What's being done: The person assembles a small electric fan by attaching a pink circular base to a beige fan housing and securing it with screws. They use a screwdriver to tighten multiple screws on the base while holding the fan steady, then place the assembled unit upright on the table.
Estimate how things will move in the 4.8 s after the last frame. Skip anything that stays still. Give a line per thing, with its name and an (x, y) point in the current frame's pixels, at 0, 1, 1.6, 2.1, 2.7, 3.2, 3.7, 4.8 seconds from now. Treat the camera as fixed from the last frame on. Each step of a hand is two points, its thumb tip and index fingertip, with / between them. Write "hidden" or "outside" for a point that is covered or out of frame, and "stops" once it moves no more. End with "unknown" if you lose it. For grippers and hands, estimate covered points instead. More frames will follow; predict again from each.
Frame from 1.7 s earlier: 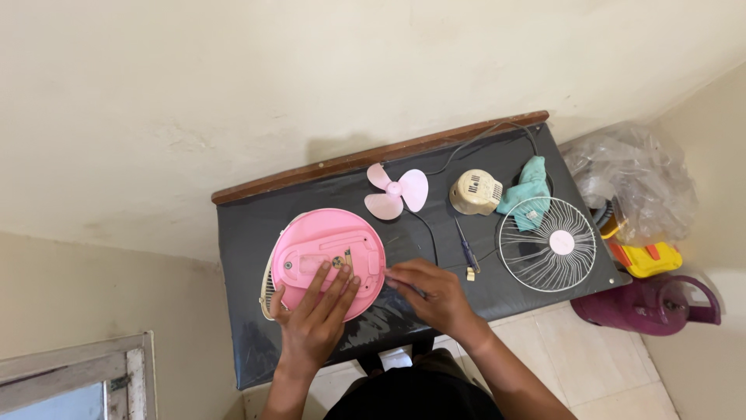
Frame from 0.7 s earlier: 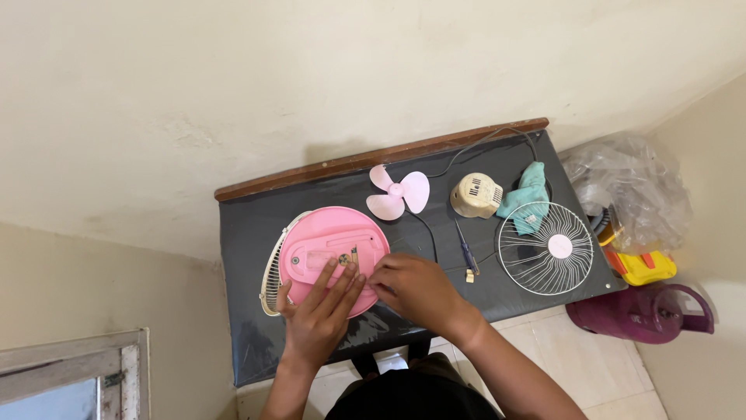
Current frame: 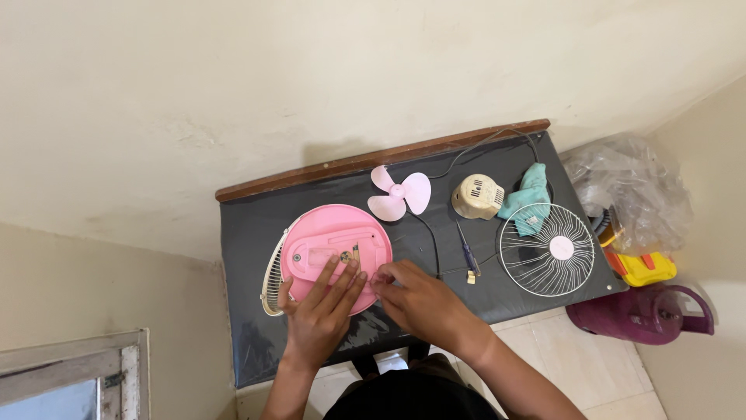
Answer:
blue-handled screwdriver: (466, 250) (466, 250) (471, 246) (458, 277) (427, 294) (423, 294) (419, 293) (408, 299)
right hand: (380, 300)/(376, 290) (430, 258)/(428, 246) (469, 257)/(475, 249) (470, 285)/(454, 270) (443, 295)/(419, 280) (440, 296)/(418, 282) (438, 296)/(417, 282) (431, 301)/(417, 280)

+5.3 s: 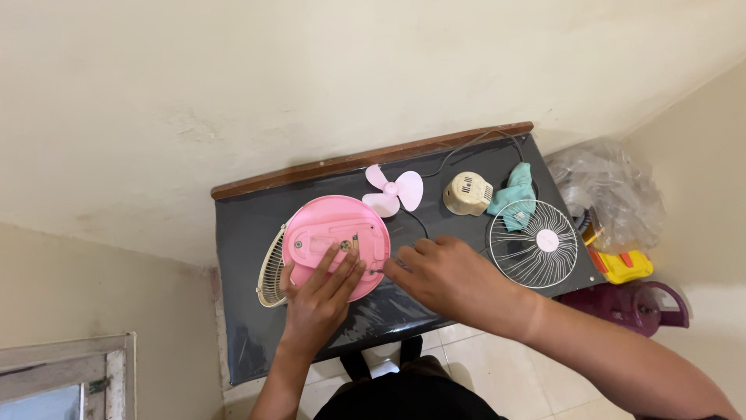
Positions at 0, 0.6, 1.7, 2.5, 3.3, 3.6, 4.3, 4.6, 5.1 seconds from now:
right hand: (413, 281)/(395, 266) (413, 280)/(395, 269) (395, 277)/(399, 264) (395, 274)/(402, 264) (400, 274)/(398, 263) (405, 275)/(394, 263) (411, 276)/(389, 263) (410, 277)/(389, 264) (399, 283)/(405, 267)

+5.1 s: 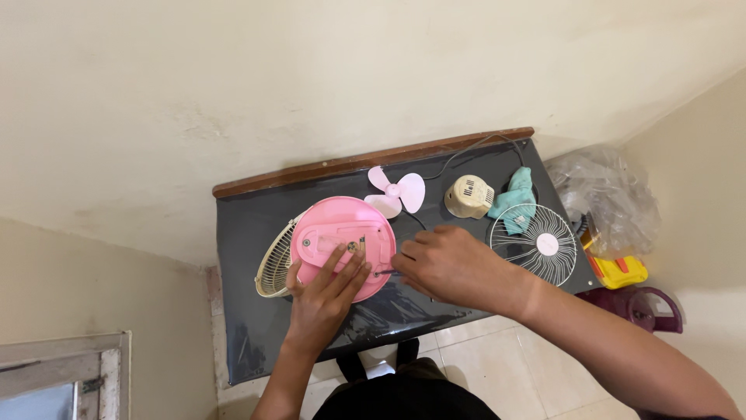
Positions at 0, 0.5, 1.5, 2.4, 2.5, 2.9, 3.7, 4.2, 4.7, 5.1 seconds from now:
right hand: (405, 283)/(411, 267) (402, 282)/(411, 267) (416, 272)/(413, 266) (411, 276)/(405, 263) (412, 274)/(404, 262) (395, 279)/(415, 271) (416, 285)/(405, 271) (404, 278)/(390, 262) (398, 282)/(407, 276) (406, 281)/(399, 272)

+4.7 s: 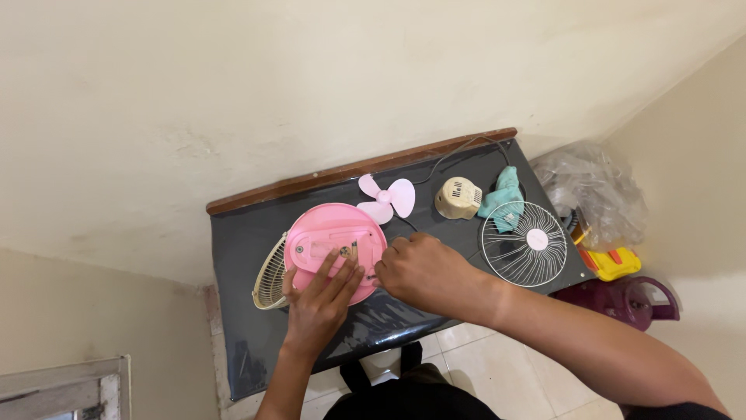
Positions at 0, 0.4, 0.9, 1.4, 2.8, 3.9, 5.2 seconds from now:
pink fan base with attached beige housing: (333, 255) (332, 256) (331, 256) (331, 255) (335, 255) (337, 258) (338, 270)
blue-handled screwdriver: (374, 276) (373, 276) (374, 277) (371, 280) (449, 241) (461, 235) (461, 235)
small metal screw: (368, 278) (366, 279) (366, 280) (369, 282) (405, 242) stops
left hand: (343, 282)/(362, 267) (341, 281)/(360, 267) (340, 284)/(360, 269) (339, 283)/(359, 269) (341, 288)/(362, 268) (338, 293)/(363, 270) (349, 304)/(365, 283)
right hand: (392, 280)/(401, 274) (399, 278)/(391, 270) (397, 276)/(389, 267) (379, 285)/(414, 269) (458, 252)/(455, 241) (421, 258)/(421, 250) (404, 237)/(392, 234)

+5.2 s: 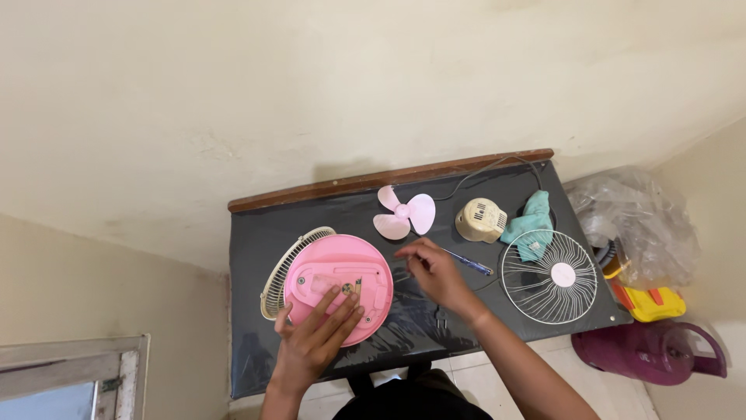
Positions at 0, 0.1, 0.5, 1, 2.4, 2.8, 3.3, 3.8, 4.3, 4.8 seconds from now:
pink fan base with attached beige housing: (336, 289) (334, 289) (330, 291) (327, 296) (293, 271) (291, 271) (303, 282) (308, 286) (315, 288) (326, 289)
left hand: (343, 326)/(360, 307) (342, 326)/(360, 307) (336, 328)/(354, 310) (333, 331)/(351, 314) (313, 311)/(312, 286) (309, 310)/(309, 286) (317, 332)/(326, 297) (321, 323)/(330, 300) (323, 316)/(340, 297) (337, 316)/(350, 299)
right hand: (409, 259)/(398, 255) (403, 263)/(392, 261) (405, 258)/(399, 269) (365, 278)/(370, 283) (354, 294)/(348, 280) (359, 286)/(345, 280) (350, 263)/(343, 280) (351, 271)/(349, 285) (358, 276)/(361, 292) (406, 265)/(386, 255)

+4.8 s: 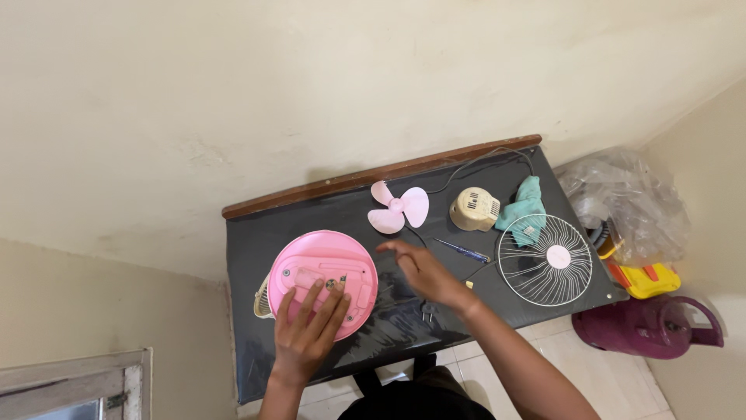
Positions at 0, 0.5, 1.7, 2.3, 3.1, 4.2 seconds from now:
small metal screw: hidden (385, 255) (366, 266) (367, 267) (369, 267) (373, 268)
right hand: (401, 257)/(380, 248) (393, 260)/(388, 251) (377, 271)/(369, 265) (374, 271)/(369, 268) (372, 268)/(373, 251) (440, 264)/(439, 240)

